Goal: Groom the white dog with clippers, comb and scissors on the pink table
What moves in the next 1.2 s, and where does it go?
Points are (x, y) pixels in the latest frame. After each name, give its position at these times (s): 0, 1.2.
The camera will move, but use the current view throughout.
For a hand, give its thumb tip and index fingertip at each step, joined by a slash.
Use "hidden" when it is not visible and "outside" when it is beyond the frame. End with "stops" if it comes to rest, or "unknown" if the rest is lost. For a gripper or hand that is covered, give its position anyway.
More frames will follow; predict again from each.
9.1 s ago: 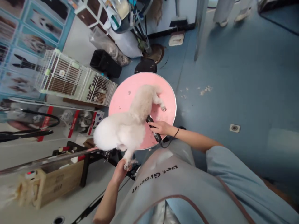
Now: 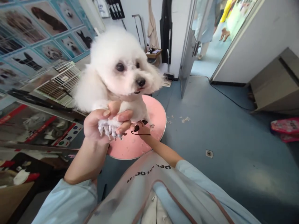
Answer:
white fluffy dog: (122, 93) (118, 104)
black corded clippers: (140, 126) (144, 133)
left hand: (108, 114)/(107, 119) (79, 135)/(86, 143)
right hand: (139, 128)/(137, 123) (146, 136)/(143, 132)

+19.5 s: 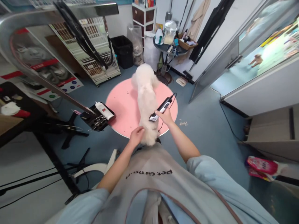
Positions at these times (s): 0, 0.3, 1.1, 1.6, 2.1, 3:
black corded clippers: (161, 109) (164, 115) (166, 119) (162, 126) (157, 111) (184, 128)
right hand: (156, 113)/(159, 110) (156, 120)/(156, 119) (161, 123)/(162, 120) (157, 131)/(157, 129) (151, 115)/(155, 111) (186, 129)/(183, 125)

